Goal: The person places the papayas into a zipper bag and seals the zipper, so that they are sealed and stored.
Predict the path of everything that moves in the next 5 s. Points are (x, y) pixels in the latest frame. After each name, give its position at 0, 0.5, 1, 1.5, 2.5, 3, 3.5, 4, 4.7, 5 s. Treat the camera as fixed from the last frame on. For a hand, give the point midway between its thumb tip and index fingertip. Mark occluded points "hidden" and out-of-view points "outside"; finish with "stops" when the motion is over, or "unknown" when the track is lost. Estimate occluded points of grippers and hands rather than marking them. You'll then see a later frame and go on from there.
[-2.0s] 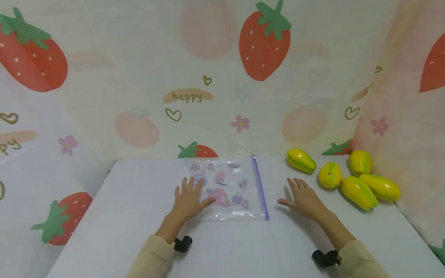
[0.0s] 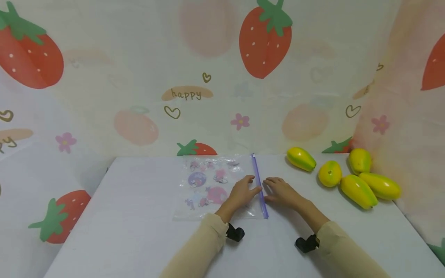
left hand: (253, 179) (254, 181) (252, 182) (251, 183) (246, 190) stops
right hand: (259, 186) (256, 186) (255, 186) (254, 188) (254, 188) (253, 189) (256, 183) (267, 173) (279, 163) (283, 160)

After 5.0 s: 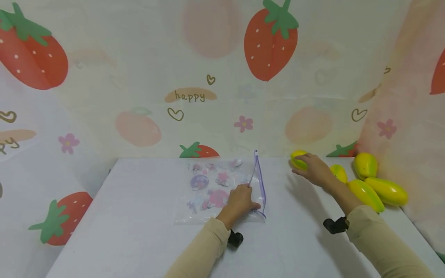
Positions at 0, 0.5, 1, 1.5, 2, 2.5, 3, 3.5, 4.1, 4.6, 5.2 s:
yellow-green papaya: (304, 162) (304, 162) (303, 162) (304, 162) (304, 162) (302, 160) (302, 161) (302, 161) (297, 165) (287, 171) (281, 173)
left hand: (250, 196) (250, 195) (250, 195) (250, 195) (250, 195) (250, 195) (250, 195) (250, 195) (250, 192) (248, 185) (247, 185)
right hand: (287, 163) (290, 159) (292, 157) (294, 157) (293, 157) (292, 157) (293, 158) (293, 158) (288, 161) (280, 166) (274, 168)

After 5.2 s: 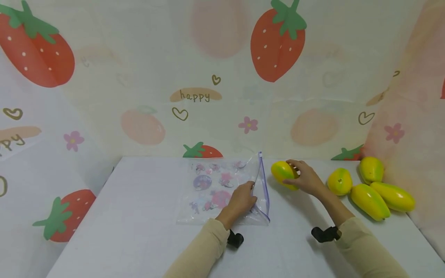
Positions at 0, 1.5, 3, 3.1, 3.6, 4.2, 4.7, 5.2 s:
yellow-green papaya: (285, 175) (277, 179) (268, 181) (268, 181) (263, 178) (259, 177) (253, 171) (245, 172)
left hand: (250, 187) (255, 184) (254, 179) stops
right hand: (278, 169) (270, 171) (265, 177) (265, 177) (261, 175) (261, 174) (259, 171) (256, 172)

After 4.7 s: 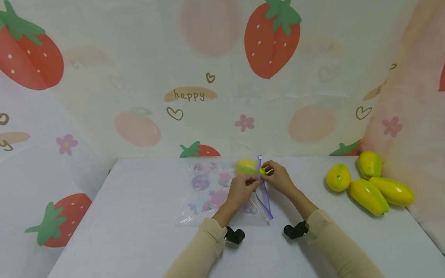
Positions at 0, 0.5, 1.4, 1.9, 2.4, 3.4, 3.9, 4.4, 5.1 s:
yellow-green papaya: (250, 170) (242, 171) stops
right hand: (256, 170) (254, 171) (277, 164) (296, 159) (312, 161) (326, 170) (324, 172) stops

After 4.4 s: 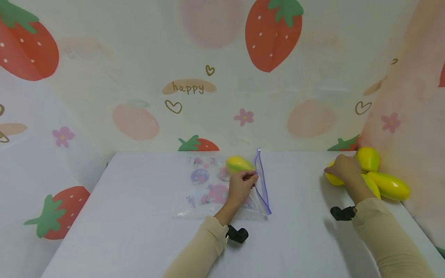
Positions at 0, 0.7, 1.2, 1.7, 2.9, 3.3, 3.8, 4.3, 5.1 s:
yellow-green papaya: (337, 173) (337, 173) (334, 172) (329, 171) (309, 170) (300, 169) (288, 169) (275, 173) (262, 173)
right hand: (322, 168) (323, 170) (322, 167) (319, 164) (300, 163) (292, 163) (281, 164) (268, 167) (257, 166)

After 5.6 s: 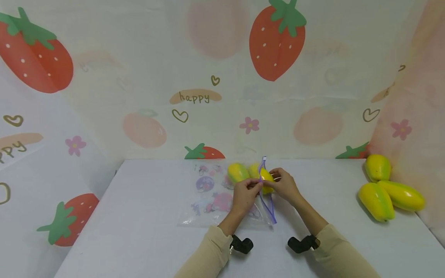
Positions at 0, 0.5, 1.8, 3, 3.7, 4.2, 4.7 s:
yellow-green papaya: (262, 178) (255, 176) (249, 175) stops
right hand: (261, 174) (258, 174) (277, 172) (319, 168) (339, 175) (359, 184) (364, 193)

